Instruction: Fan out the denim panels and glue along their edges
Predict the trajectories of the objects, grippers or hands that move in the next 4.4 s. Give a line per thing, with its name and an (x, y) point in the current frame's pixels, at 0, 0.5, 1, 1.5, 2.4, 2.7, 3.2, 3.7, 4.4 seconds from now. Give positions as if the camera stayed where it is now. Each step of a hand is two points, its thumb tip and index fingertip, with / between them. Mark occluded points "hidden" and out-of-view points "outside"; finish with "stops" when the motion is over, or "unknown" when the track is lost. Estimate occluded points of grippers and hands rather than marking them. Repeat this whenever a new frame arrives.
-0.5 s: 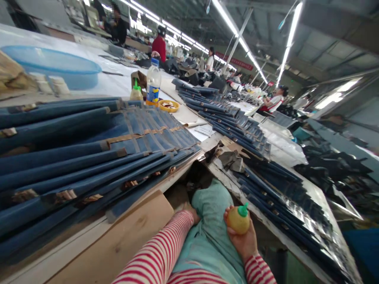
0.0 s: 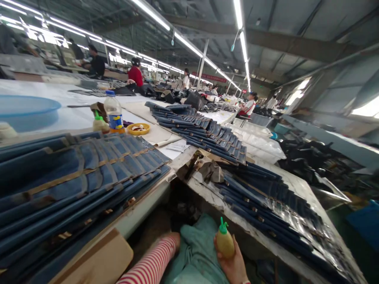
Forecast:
yellow glue squeeze bottle with green nozzle: (224, 242) (225, 238) (209, 179) (173, 146) (173, 150) (174, 152) (173, 149) (168, 147) (171, 150)
right hand: (228, 235)/(221, 234) (227, 231)/(220, 228) (216, 174)/(208, 173) (177, 145)/(175, 136) (172, 154)/(173, 142) (173, 155)/(174, 144) (171, 152)/(171, 142) (166, 149)/(165, 138) (170, 152)/(170, 143)

